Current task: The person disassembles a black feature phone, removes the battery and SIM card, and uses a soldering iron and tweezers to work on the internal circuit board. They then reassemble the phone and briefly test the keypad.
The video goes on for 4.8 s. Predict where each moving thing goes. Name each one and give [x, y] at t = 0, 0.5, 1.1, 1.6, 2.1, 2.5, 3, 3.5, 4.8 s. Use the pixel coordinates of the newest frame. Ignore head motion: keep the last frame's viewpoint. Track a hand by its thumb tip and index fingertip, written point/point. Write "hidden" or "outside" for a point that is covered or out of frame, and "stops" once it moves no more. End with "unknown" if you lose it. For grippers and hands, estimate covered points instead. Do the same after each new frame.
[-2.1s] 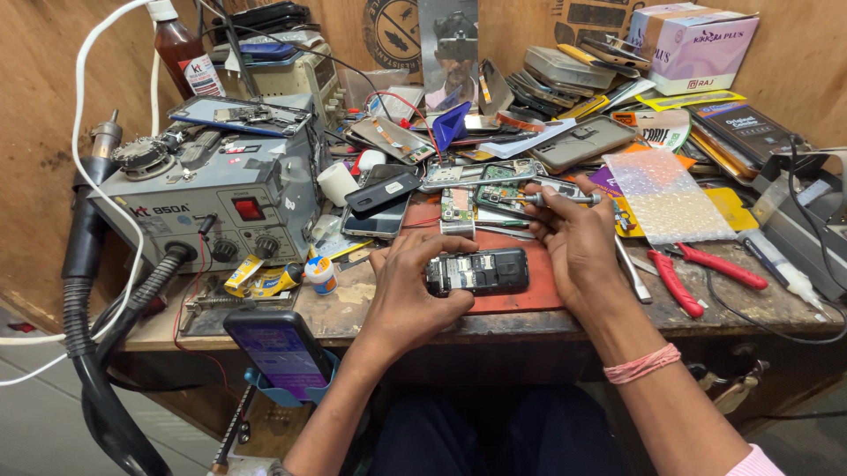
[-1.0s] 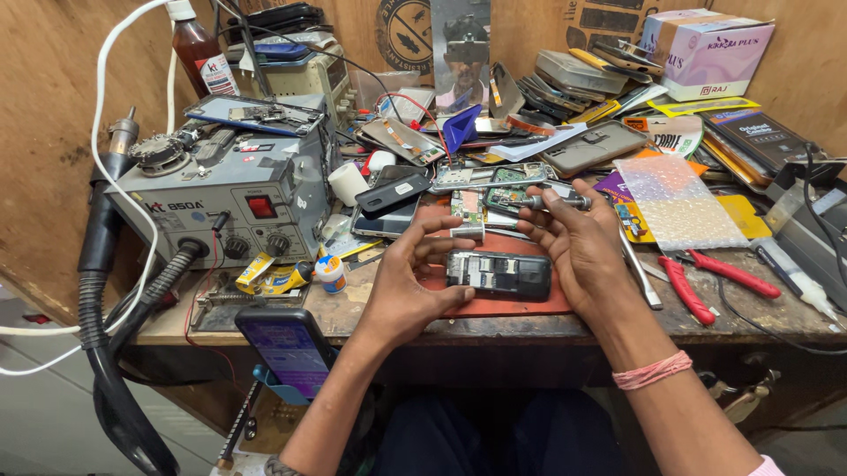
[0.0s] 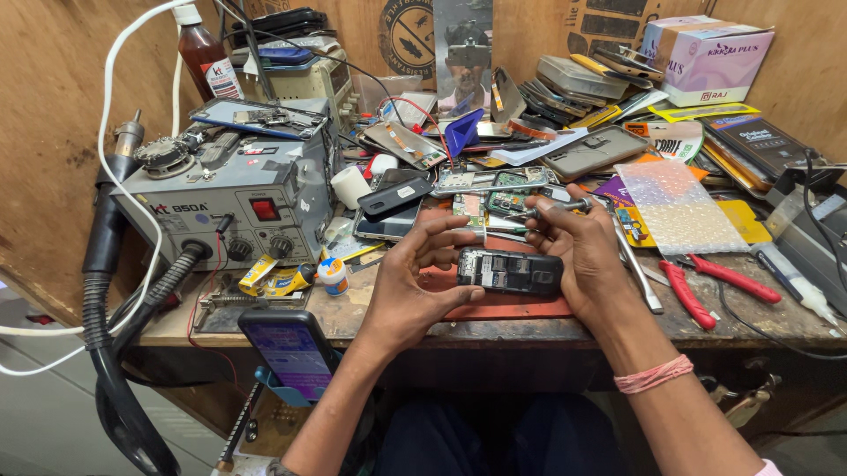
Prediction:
silver precision screwdriver: [545, 209] [541, 204] [529, 206] [508, 211] [540, 205] [555, 202] [541, 209] [536, 232] [504, 237]
left hand: [481, 298]/[466, 221] [477, 291]/[471, 235] [456, 284]/[473, 239] [467, 258]/[464, 244] [437, 245]/[438, 235] [428, 257]/[440, 234] [425, 266]/[432, 229] [424, 265]/[426, 230] [427, 245]/[428, 233]
right hand: [543, 201]/[566, 182] [541, 200]/[562, 177] [527, 206]/[546, 171] [501, 222]/[518, 163] [533, 208]/[556, 170] [546, 206]/[585, 167] [519, 218]/[551, 166] [513, 235]/[523, 211] [522, 228]/[518, 230]

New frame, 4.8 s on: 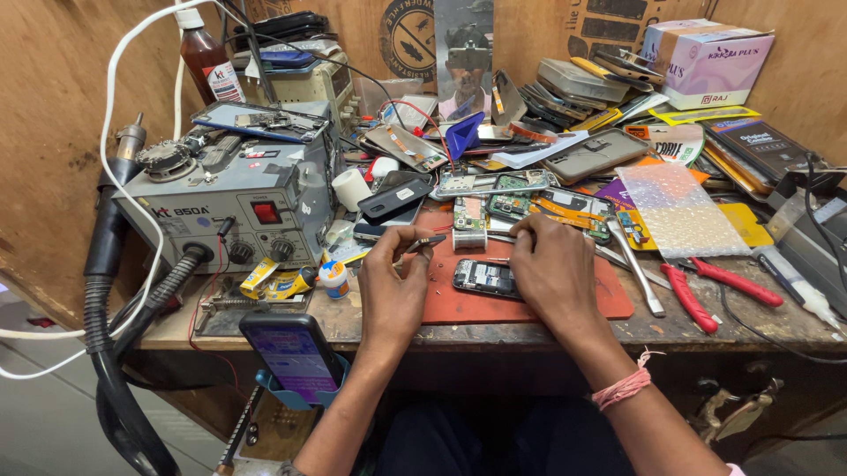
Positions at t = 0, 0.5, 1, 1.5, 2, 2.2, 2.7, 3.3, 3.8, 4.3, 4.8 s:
silver precision screwdriver: [504, 239] [499, 239] [516, 249] [533, 260] [533, 260] [533, 260] hidden hidden hidden hidden hidden
black phone battery: [422, 245] [422, 246] [424, 243] [415, 236] [419, 235] [419, 238] [429, 249] [438, 253] [442, 256] stops
metal tweezers: hidden hidden hidden [538, 198] [546, 179] [541, 203] [520, 213] [520, 216] [530, 227] [520, 233] [520, 235]
left hand: [427, 247]/[427, 236] [429, 249]/[429, 237] [429, 250]/[430, 237] [422, 241]/[421, 228] [429, 242]/[424, 228] [436, 243]/[429, 230] [451, 252]/[453, 237] [453, 253]/[456, 238] [456, 257]/[461, 235] stops
right hand: [521, 230]/[517, 232] [511, 241]/[511, 236] [519, 243]/[521, 240] [552, 199]/[555, 191] [578, 172]/[556, 168] [568, 178]/[544, 189] [522, 207]/[503, 222] [506, 219]/[496, 215] [484, 248]/[477, 235] [485, 247]/[476, 237] [484, 251]/[476, 242]

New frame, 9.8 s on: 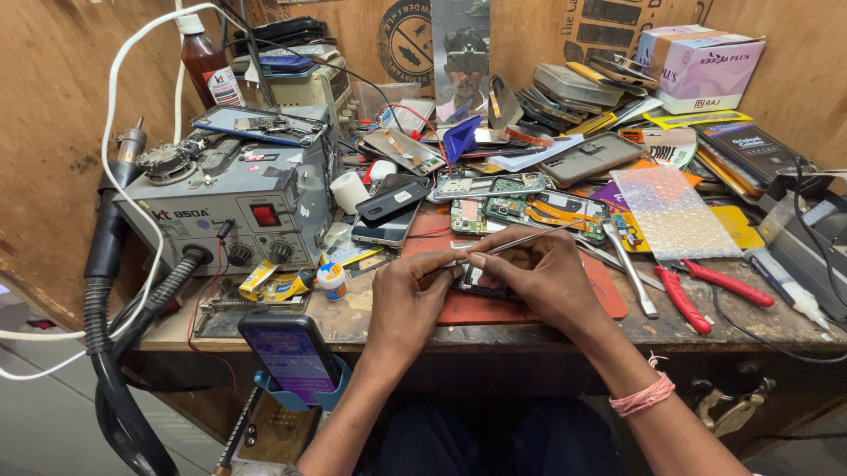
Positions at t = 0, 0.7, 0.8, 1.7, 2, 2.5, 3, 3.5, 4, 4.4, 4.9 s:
black phone battery: [446, 266] [446, 265] [446, 265] [446, 266] [448, 267] [447, 267] [446, 265] [449, 266] [441, 250] [430, 246] [417, 242]
left hand: [455, 269]/[462, 249] [457, 268]/[462, 249] [455, 269]/[462, 250] [454, 268]/[463, 249] [458, 270]/[463, 253] [456, 270]/[463, 251] [456, 269]/[463, 249] [456, 270]/[463, 250] [442, 263]/[440, 241] [433, 275]/[433, 250] [434, 288]/[431, 253]

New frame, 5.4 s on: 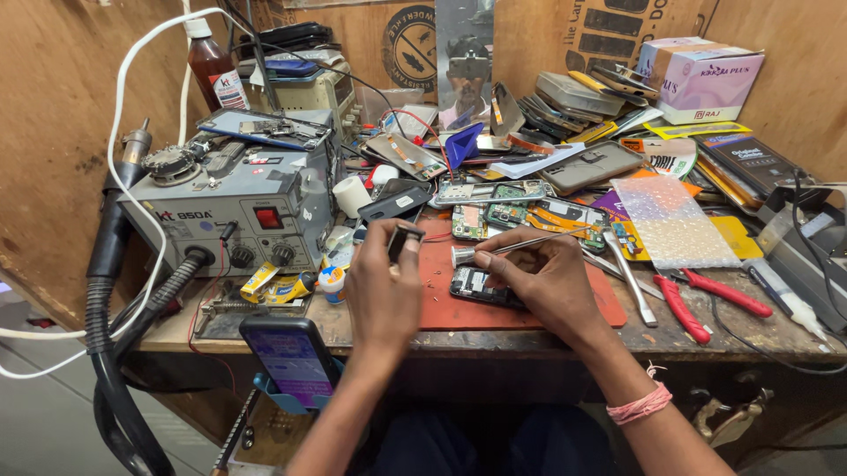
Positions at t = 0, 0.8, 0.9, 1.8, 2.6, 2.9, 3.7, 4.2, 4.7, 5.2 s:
black phone battery: [405, 239] [425, 271] [425, 271] [457, 259] stops
left hand: [410, 239]/[404, 233] [423, 260]/[424, 270] [425, 259]/[425, 269] [457, 265]/[457, 247] stops

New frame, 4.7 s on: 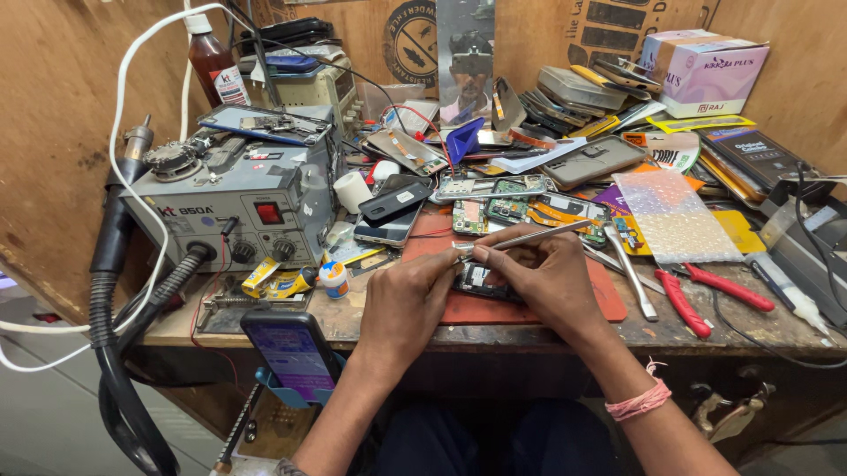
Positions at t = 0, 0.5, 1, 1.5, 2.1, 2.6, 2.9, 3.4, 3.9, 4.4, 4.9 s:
metal tweezers: [532, 237] [532, 240] [535, 248] [534, 248] [535, 250] stops

